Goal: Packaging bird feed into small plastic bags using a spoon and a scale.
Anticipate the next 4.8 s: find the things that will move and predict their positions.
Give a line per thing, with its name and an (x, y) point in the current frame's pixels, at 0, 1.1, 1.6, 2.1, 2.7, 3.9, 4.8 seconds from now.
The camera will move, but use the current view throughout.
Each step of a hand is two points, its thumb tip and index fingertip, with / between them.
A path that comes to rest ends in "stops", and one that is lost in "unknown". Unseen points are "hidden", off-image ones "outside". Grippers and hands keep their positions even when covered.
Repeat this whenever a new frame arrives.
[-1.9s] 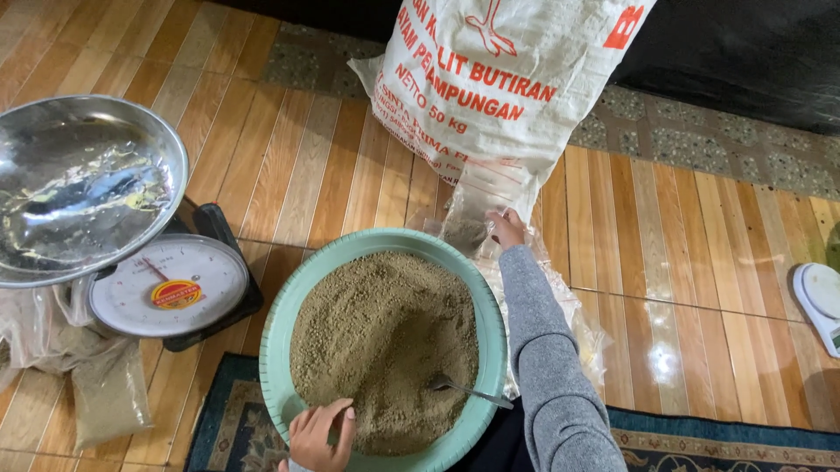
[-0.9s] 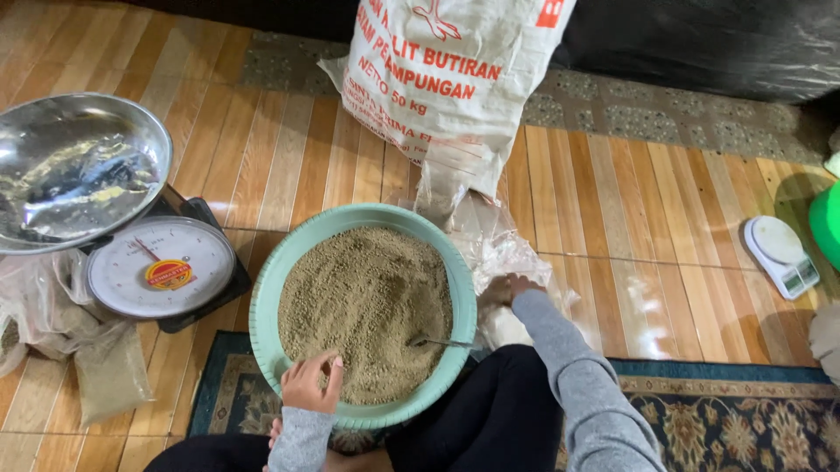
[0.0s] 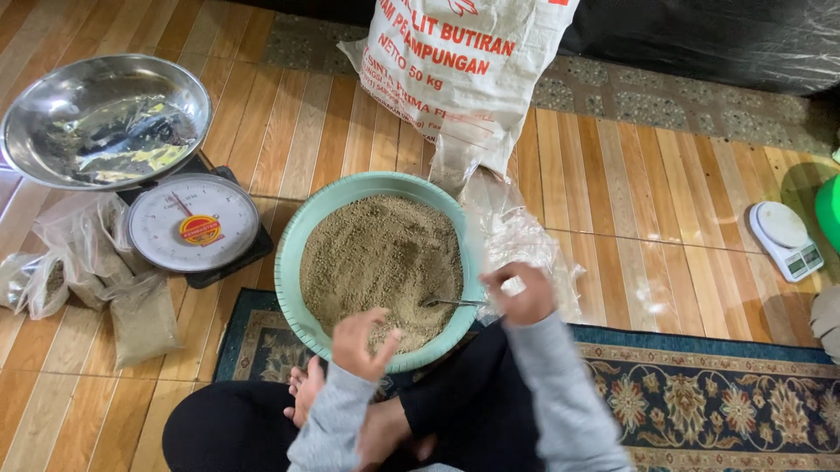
small clear plastic bag: (499, 278) (377, 311) (382, 315) (386, 317) (384, 328) (385, 331) (378, 337)
left hand: (399, 330)/(388, 312) (380, 351)/(376, 344) (371, 353)/(374, 345) (380, 355)/(384, 347) (388, 366)/(386, 360) (429, 370)/(399, 316) (402, 345)/(368, 311)
right hand: (486, 280)/(489, 283) (382, 360)/(393, 355) (389, 363)/(394, 358) (393, 354)/(399, 355) (407, 352)/(398, 349) (421, 361)/(403, 351) (455, 298)/(459, 282)

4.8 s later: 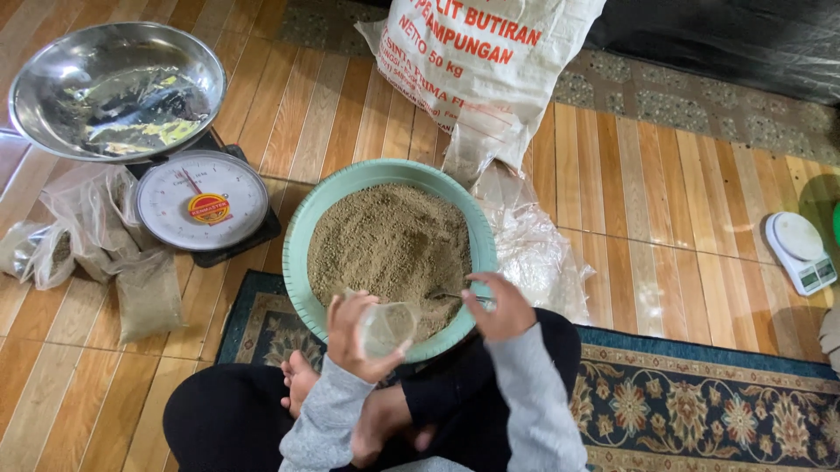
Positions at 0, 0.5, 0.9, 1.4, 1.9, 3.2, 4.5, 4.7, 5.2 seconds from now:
small clear plastic bag: (387, 328) (318, 327) (319, 337) (328, 332) (305, 332) (360, 314) (368, 301) stops
metal spoon: (453, 296) (456, 297) (450, 306) (432, 301) (436, 304) (425, 235) (415, 250) (414, 249) (417, 255)
left hand: (410, 337)/(379, 302) (361, 337)/(295, 299) (364, 343)/(297, 301) (367, 346)/(307, 299) (350, 344)/(279, 300) (393, 322)/(335, 289) (403, 321)/(344, 269) (403, 320)/(345, 268) (395, 331)/(346, 277)
right hand: (466, 293)/(470, 277) (464, 295)/(463, 293) (469, 288)/(456, 299) (446, 282)/(440, 285) (456, 277)/(445, 289) (477, 238)/(456, 237) (460, 240)/(443, 245) stops

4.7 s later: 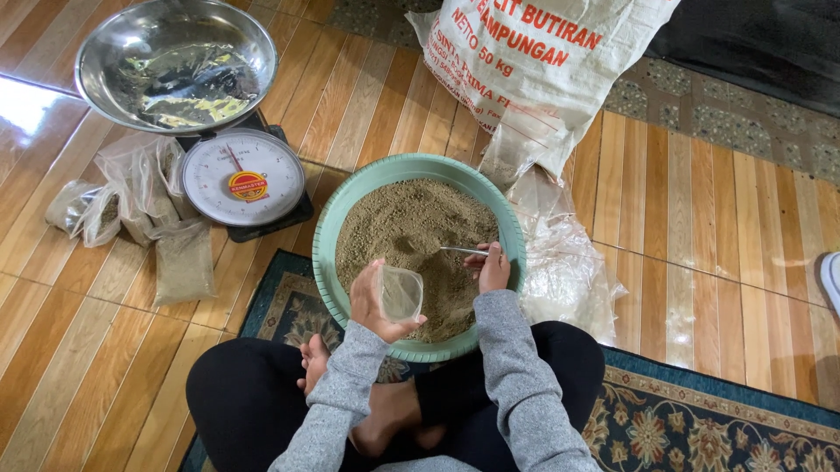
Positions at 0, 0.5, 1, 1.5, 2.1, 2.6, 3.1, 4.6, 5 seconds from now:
metal spoon: (450, 248) (452, 254) (453, 255) (461, 257) (448, 277) (452, 271) (505, 241) (480, 268) (476, 270)
right hand: (499, 244)/(480, 247) (500, 242)/(480, 248) (503, 241)/(482, 250) (515, 249)/(497, 256) (520, 257)/(492, 274) (528, 280)/(494, 276) (558, 251)/(543, 248) (533, 250)/(514, 260) (555, 250)/(533, 258)

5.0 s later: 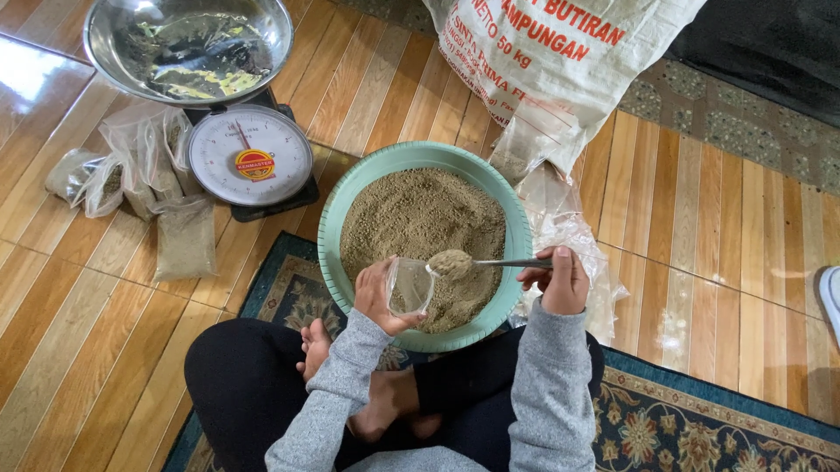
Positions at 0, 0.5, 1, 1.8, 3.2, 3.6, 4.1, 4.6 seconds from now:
metal spoon: (486, 264) (460, 270) (492, 227) (470, 251) (490, 256) (460, 274) (496, 228) (480, 246)
right hand: (567, 248)/(543, 255) (516, 277)/(490, 278) (553, 248)/(532, 241) (502, 234)/(484, 243) (565, 245)/(544, 255) (528, 276)/(502, 286) (558, 241)/(536, 238) (514, 230)/(493, 238)

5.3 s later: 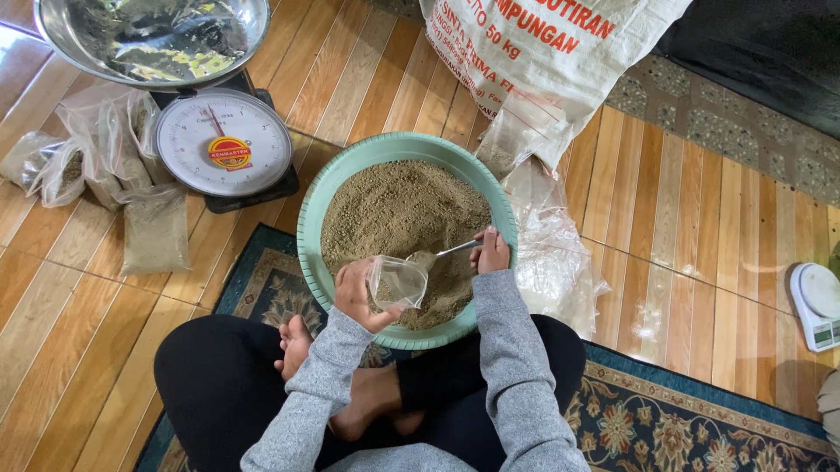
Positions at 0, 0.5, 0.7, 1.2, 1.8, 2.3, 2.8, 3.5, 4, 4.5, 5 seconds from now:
metal spoon: (451, 250) (453, 254) (461, 251) (444, 271) (475, 227) (470, 247) (456, 262) (461, 235) (466, 235) (478, 242) (451, 273)
right hand: (494, 224)/(475, 237) (499, 226)/(483, 239) (513, 230)/(500, 240) (513, 264)/(482, 269) (533, 232)/(512, 233) (493, 226)/(477, 241) (484, 230)/(470, 245) (514, 227)/(496, 235) (520, 231)/(505, 236) (539, 247)/(525, 254) (516, 286)/(493, 294)

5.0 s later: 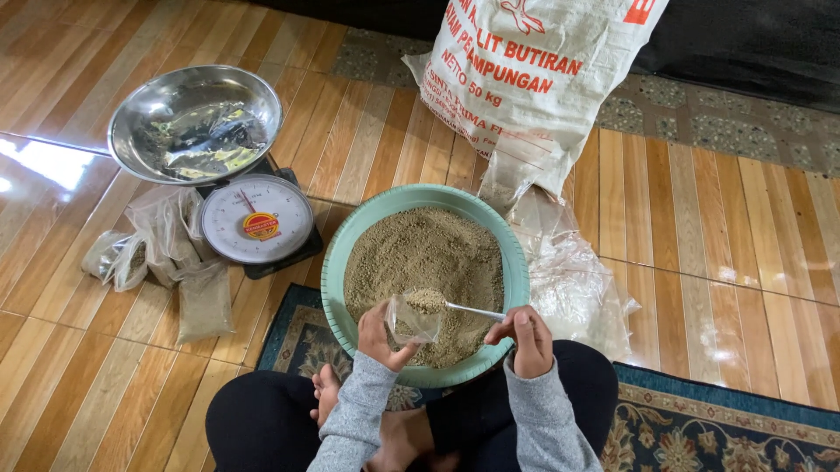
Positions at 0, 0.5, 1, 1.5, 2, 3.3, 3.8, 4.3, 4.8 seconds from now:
metal spoon: (462, 308) (471, 314) (482, 263) (460, 267) (455, 276) (462, 269) (466, 273) (475, 292) (434, 324)
right hand: (527, 312)/(506, 324) (540, 326)/(506, 327) (533, 264)/(515, 264) (492, 265)/(479, 266) (469, 272)/(461, 272) (501, 262)/(486, 264) (508, 262)/(492, 267) (542, 277)/(522, 290) (458, 328)/(446, 327)

